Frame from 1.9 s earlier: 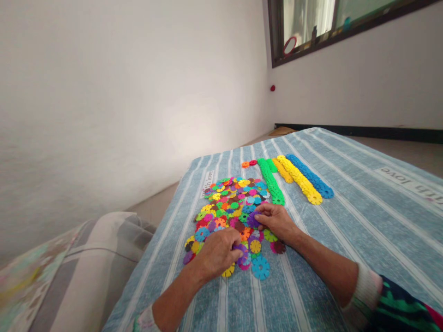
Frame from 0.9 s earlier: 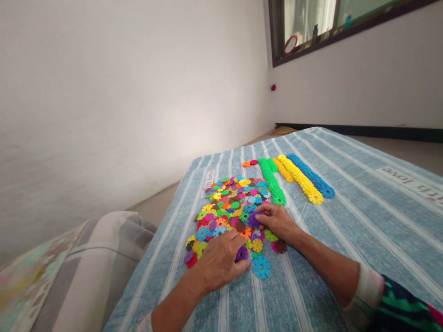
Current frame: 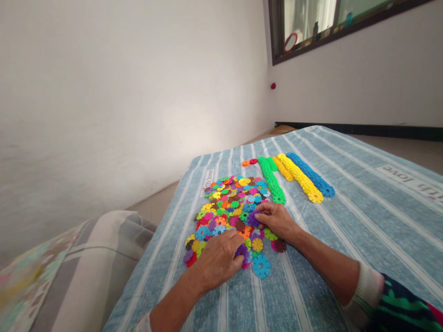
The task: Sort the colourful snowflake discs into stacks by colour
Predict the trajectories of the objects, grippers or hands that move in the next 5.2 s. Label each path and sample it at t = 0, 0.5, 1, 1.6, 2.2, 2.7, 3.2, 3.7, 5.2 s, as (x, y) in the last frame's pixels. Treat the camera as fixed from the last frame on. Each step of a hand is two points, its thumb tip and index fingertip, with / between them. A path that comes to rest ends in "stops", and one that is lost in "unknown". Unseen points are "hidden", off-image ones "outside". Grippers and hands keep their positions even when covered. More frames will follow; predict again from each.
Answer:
purple snowflake disc: (242, 253) (239, 249) (239, 227) hidden hidden hidden hidden hidden hidden
left hand: (239, 258)/(241, 254) (240, 258)/(242, 249) (241, 232)/(242, 223) (255, 228)/(260, 209) (256, 247)/(255, 236) (255, 250)/(251, 251) (254, 244)/(251, 242) (256, 250)/(255, 243) (255, 252)/(252, 246)

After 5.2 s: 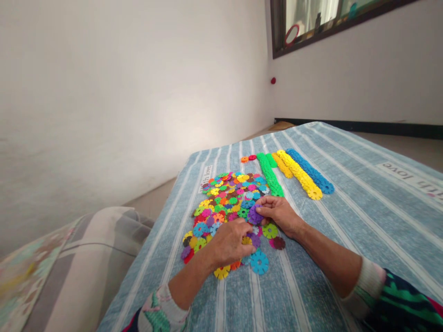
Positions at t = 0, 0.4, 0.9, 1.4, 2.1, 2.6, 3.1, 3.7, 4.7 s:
stack of purple snowflake discs: (255, 215) (255, 215) (255, 215) (256, 215) (256, 216) (256, 215) (253, 217) (254, 209) (228, 162)
purple snowflake disc: (255, 240) (255, 240) (255, 240) (253, 235) (249, 240) (245, 228) hidden hidden hidden
left hand: (253, 249)/(250, 242) (253, 249)/(250, 242) (252, 249)/(249, 243) (248, 242)/(249, 236) (241, 238)/(240, 237) (241, 230)/(238, 233) (250, 217)/(247, 219) (255, 210)/(249, 212) (227, 163)/(225, 163)
right hand: (255, 210)/(256, 208) (255, 210)/(256, 208) (255, 210)/(256, 209) (255, 210)/(256, 209) (254, 210)/(256, 209) (255, 209)/(257, 209) (253, 211)/(253, 211) (252, 208)/(255, 208) (250, 216)/(252, 223)

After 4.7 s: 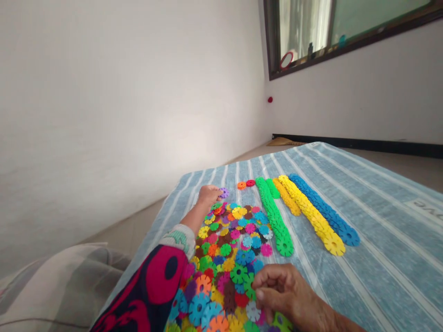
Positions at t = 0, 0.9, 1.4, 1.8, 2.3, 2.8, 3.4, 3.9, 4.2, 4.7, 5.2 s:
stack of purple snowflake discs: (224, 193) (234, 189) (235, 187) (234, 187) (231, 192) stops
left hand: (224, 193)/(221, 193) (231, 189)/(230, 190) (235, 194)/(232, 189) (234, 194)/(232, 190) (209, 217)/(209, 215) (180, 252)/(181, 247) (179, 262)/(183, 262) (181, 263)/(186, 263) stops
right hand: (254, 298)/(256, 300) (256, 301)/(255, 302) (255, 305)/(255, 303) (255, 303)/(255, 305) (253, 308)/(255, 305) (252, 311)/(257, 306) (256, 314)/(261, 306) (254, 313)/(260, 304) (254, 315)/(260, 304) outside (177, 326)/(184, 311)

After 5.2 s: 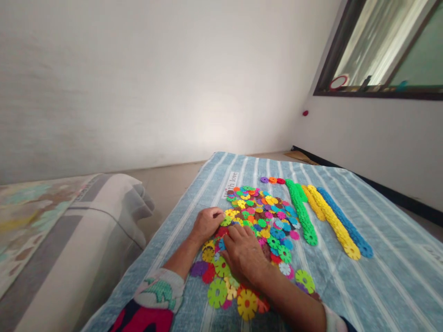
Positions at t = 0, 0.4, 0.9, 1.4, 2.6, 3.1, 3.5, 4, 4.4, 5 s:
light blue snowflake disc: (224, 243) (250, 233) (280, 231) (312, 241) (368, 250) stops
left hand: (223, 215)/(225, 218) (224, 215)/(225, 217) (225, 213)/(224, 214) (225, 211)/(223, 213) (225, 212)/(224, 214) (225, 216)/(224, 219) (227, 216)/(226, 219) (228, 216)/(226, 220) (230, 217)/(228, 220) (234, 226)/(230, 223)
right hand: (221, 252)/(225, 245) (255, 228)/(252, 238) (284, 223)/(281, 236) (318, 233)/(316, 245) (372, 243)/(365, 243) (270, 265)/(262, 240) (235, 267)/(230, 259) (246, 274)/(246, 278) (262, 223)/(259, 225) (260, 225)/(257, 223)

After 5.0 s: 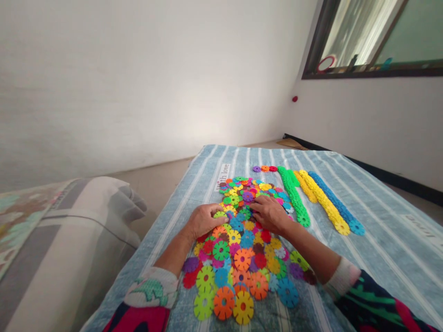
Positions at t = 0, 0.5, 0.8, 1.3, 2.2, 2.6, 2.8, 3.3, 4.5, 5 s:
dark blue snowflake disc: hidden hidden hidden hidden (256, 213) (263, 211) (292, 207) (360, 223) (353, 221) (356, 223)
left hand: (228, 218)/(224, 215) (220, 211)/(221, 209) (220, 210)/(221, 208) (221, 210)/(221, 209) (221, 209)/(221, 208) (221, 208)/(220, 208) (221, 206)/(219, 206) stops
right hand: (254, 214)/(251, 213) (233, 258)/(237, 256) (252, 221)/(253, 225) (251, 216)/(253, 215) (257, 215)/(260, 221) (266, 203)/(267, 211) (298, 200)/(297, 209) (364, 219)/(365, 228) (353, 224)/(356, 222) (359, 224)/(358, 228)

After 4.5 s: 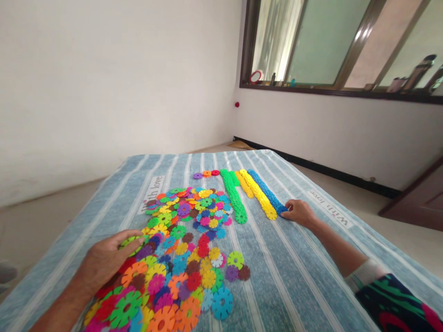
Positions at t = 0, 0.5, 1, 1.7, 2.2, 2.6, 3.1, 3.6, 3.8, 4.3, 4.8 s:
light blue snowflake disc: hidden hidden hidden (291, 209) (285, 217) (286, 218) (284, 215) (281, 217) stops
right hand: (283, 214)/(285, 211) (285, 213)/(285, 217) (282, 211)/(292, 214) (289, 208)/(299, 216) (281, 217)/(287, 217) (283, 217)/(288, 216) (283, 213)/(285, 212) (273, 215)/(275, 216) (238, 225)/(238, 223) (171, 248)/(177, 239) (160, 240)/(168, 229)

